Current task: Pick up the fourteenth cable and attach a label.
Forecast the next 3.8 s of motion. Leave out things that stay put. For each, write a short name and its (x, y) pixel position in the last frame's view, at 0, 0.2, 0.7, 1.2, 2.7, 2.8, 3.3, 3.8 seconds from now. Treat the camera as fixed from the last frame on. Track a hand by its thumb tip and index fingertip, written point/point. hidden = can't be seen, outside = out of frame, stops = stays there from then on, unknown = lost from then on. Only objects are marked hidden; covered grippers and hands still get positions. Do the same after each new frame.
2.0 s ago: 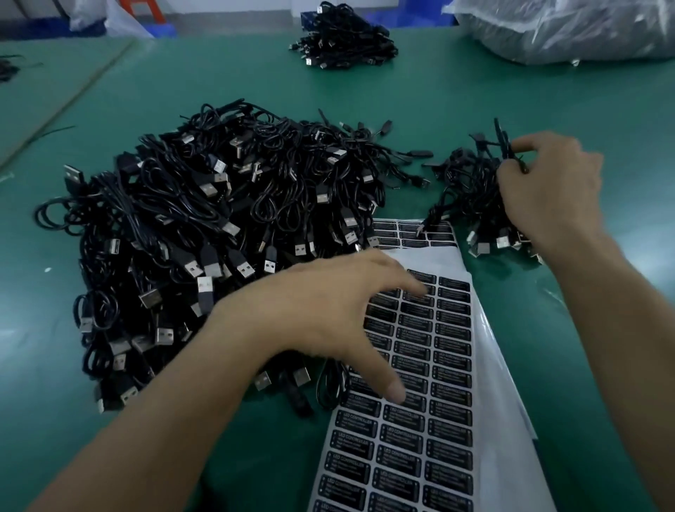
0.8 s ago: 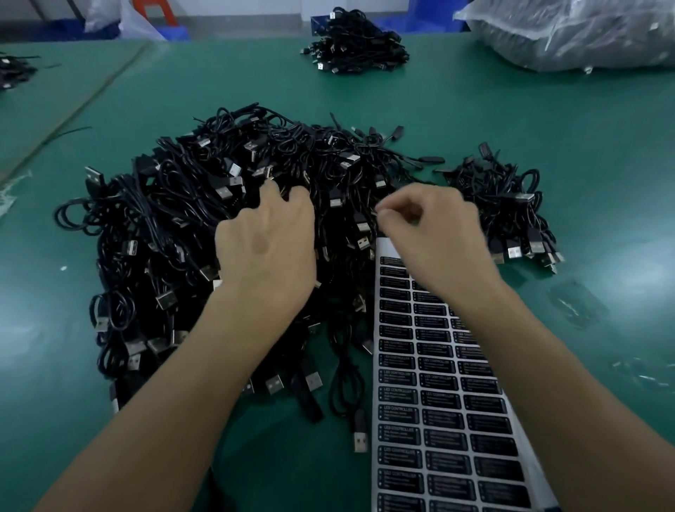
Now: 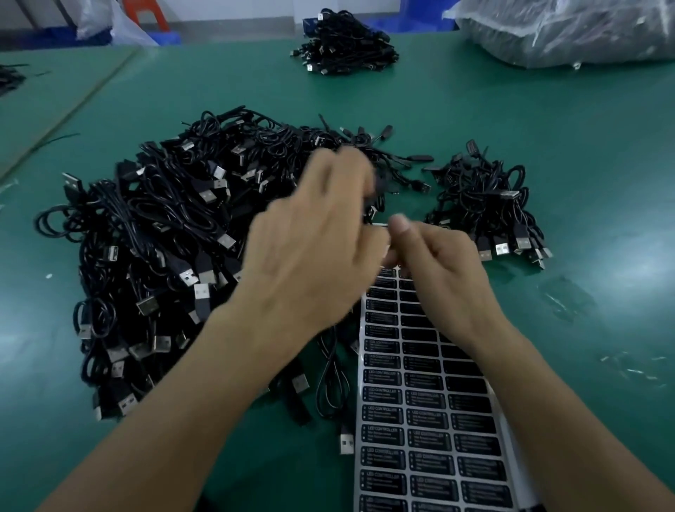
black bundled USB cable: (376, 190) (446, 249) (352, 261) (387, 262) (343, 209) (342, 209) (339, 206) (345, 209)
left hand: (372, 214)/(364, 199) (401, 274)/(415, 256) (306, 270)/(314, 253) (427, 287)/(402, 270) (374, 252)/(339, 239) (372, 251)/(342, 239) (375, 242)/(343, 235) (381, 248)/(346, 239)
right hand: (394, 212)/(370, 257) (432, 191)/(374, 239) (396, 237)/(405, 237) (390, 218)/(369, 257) (390, 256)/(401, 259) (372, 265)/(386, 263) (373, 254)/(384, 276) (379, 255)/(388, 278)

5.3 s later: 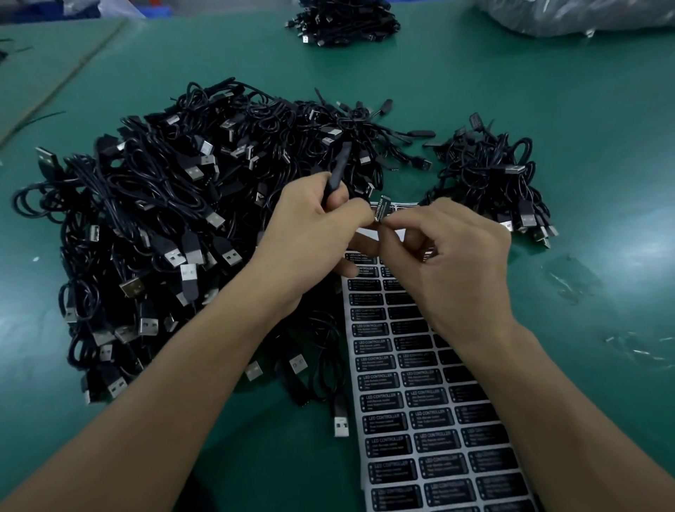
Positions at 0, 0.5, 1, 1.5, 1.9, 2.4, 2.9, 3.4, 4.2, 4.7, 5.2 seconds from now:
black bundled USB cable: (334, 177) (334, 178) (364, 175) (363, 183) (383, 218) (362, 261) (359, 271) (358, 274) (358, 274) (362, 275) (364, 276)
small black label: (382, 209) (385, 212) (395, 216) (408, 195) (394, 200) (401, 197) (396, 205) (390, 210) stops
left hand: (370, 213)/(335, 211) (375, 224)/(335, 210) (360, 170)/(361, 219) (366, 189)/(360, 229) (396, 223)/(372, 255) (386, 223)/(391, 238) (390, 243)/(402, 229) (397, 245)/(397, 226) (397, 245)/(398, 230) (398, 246)/(395, 231) (402, 249)/(393, 233)
right hand: (386, 220)/(387, 220) (395, 210)/(396, 216) (401, 211)/(401, 222) (406, 200)/(413, 205) (400, 208)/(393, 209) (403, 202)/(403, 206) (403, 206)/(398, 211) (396, 209)/(394, 217) stops

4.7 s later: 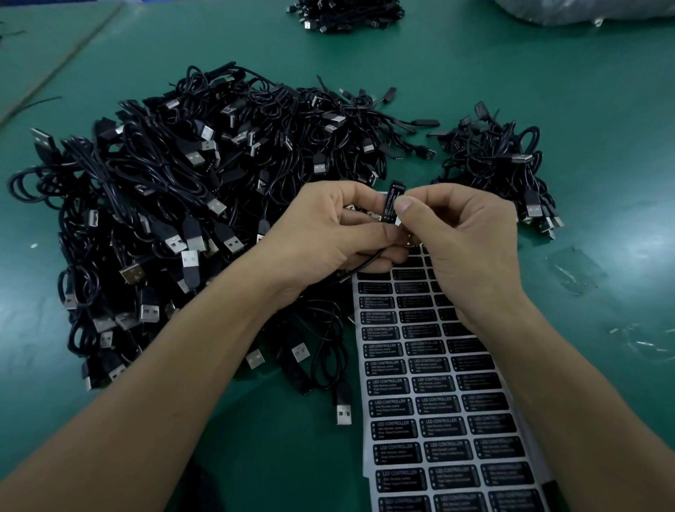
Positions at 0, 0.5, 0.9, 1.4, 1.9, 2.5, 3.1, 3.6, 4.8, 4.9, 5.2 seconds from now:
black bundled USB cable: (365, 263) (368, 264) (368, 264) (369, 264) (369, 264) (376, 261) (377, 263) (376, 262) (358, 220) (338, 215) (311, 249)
small black label: (393, 201) (393, 202) (394, 202) (394, 202) (395, 200) (393, 199) (394, 198) (394, 198) (374, 158) (346, 131) (289, 131)
left hand: (402, 234)/(399, 219) (407, 236)/(397, 221) (407, 238)/(396, 221) (406, 237)/(395, 221) (402, 237)/(398, 221) (396, 225)/(392, 224) (388, 227)/(388, 227) (394, 226)/(391, 227) (372, 171)/(374, 189) (347, 150)/(348, 168) (306, 151)/(298, 167)
right hand: (397, 197)/(396, 205) (397, 197)/(397, 207) (397, 197)/(397, 207) (398, 196)/(398, 204) (400, 194)/(398, 202) (399, 198)/(396, 206) (393, 203)/(396, 206) (395, 200)/(396, 207) (402, 175)/(375, 223) (339, 230)/(345, 250) (309, 277)/(312, 272)

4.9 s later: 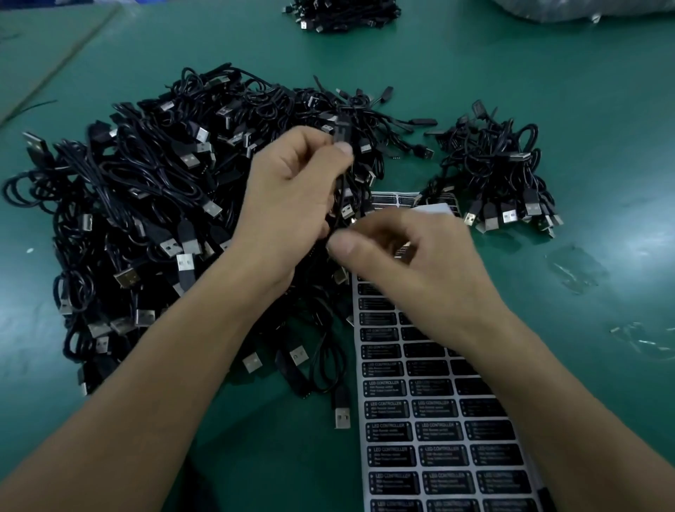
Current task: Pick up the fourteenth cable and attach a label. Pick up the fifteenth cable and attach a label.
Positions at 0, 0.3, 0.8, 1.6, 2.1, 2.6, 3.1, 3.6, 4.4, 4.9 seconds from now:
black bundled USB cable: (335, 216) (308, 251) (417, 203) (494, 161) (494, 161) (494, 161) (494, 161) hidden hidden hidden
black bundled USB cable: hidden hidden hidden hidden (316, 189) (312, 174) (278, 256) (319, 286) (318, 313) (315, 318)
small black label: (343, 132) (285, 132) hidden hidden hidden hidden hidden hidden hidden hidden
left hand: (344, 151)/(345, 169) (303, 152)/(294, 169) (250, 119)/(306, 146) (311, 175)/(312, 156) (280, 182)/(274, 156) (273, 119)/(301, 156) (314, 134)/(345, 165) (364, 154)/(336, 208) (366, 186)/(375, 226) (400, 234)/(363, 212)
right hand: (337, 232)/(343, 252) (306, 280)/(310, 274) (403, 184)/(405, 161) (484, 130)/(512, 95) (313, 170)/(335, 175) (309, 181)/(320, 180) (368, 214)/(370, 229) (425, 246)/(431, 212) (403, 262)/(442, 235) (419, 255)/(418, 207)

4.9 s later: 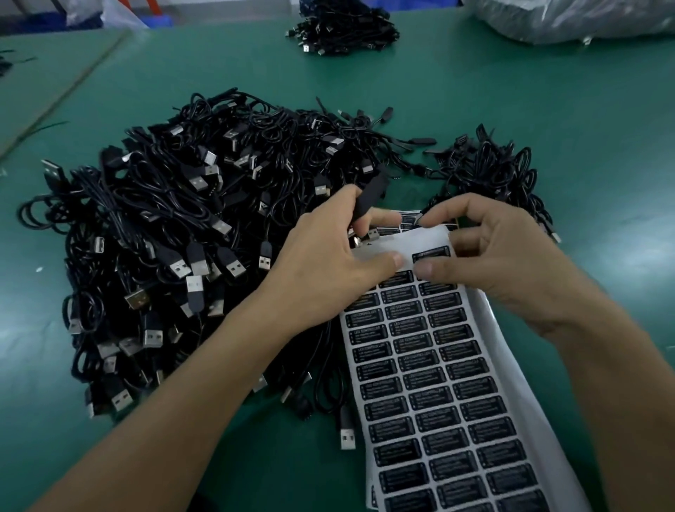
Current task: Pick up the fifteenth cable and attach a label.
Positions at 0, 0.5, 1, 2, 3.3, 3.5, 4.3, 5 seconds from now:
black bundled USB cable: (320, 338) (319, 336) (316, 337) (321, 338) (330, 317) (330, 320) (337, 303) (340, 303)
sheet of black labels: (430, 369) (438, 368) (435, 374) (449, 376) (442, 376) stops
small black label: (430, 254) (405, 248) (397, 247) (444, 228) (387, 229) (393, 231) (410, 218) (418, 207)
left hand: (402, 255)/(366, 234) (385, 251)/(347, 234) (379, 239)/(338, 223) (388, 264)/(348, 238) (374, 228)/(333, 219) (379, 238)/(342, 221) (345, 183)/(374, 218) (371, 211)/(391, 221)
right hand: (421, 276)/(419, 228) (387, 257)/(414, 244) (381, 249)/(396, 270) (467, 225)/(463, 252) (398, 230)/(399, 237) (402, 226)/(402, 236) (407, 234)/(411, 218) (418, 212)/(419, 214)

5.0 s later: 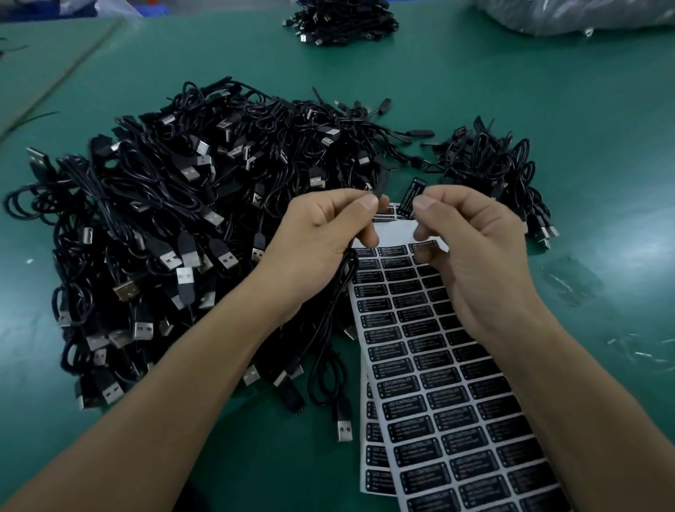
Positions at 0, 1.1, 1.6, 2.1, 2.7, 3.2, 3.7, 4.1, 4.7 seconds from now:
black bundled USB cable: (333, 296) (349, 306) (350, 309) (355, 310) stops
small black label: (411, 197) (395, 207) (402, 204) (391, 210) stops
left hand: (365, 202)/(385, 213) (372, 225)/(377, 235) (380, 237)/(387, 234) (387, 239)/(383, 239) (389, 242)/(380, 241) stops
right hand: (412, 203)/(412, 205) (399, 211)/(395, 210) (403, 209)/(398, 212) (396, 213)/(392, 216) (391, 212)/(389, 217) stops

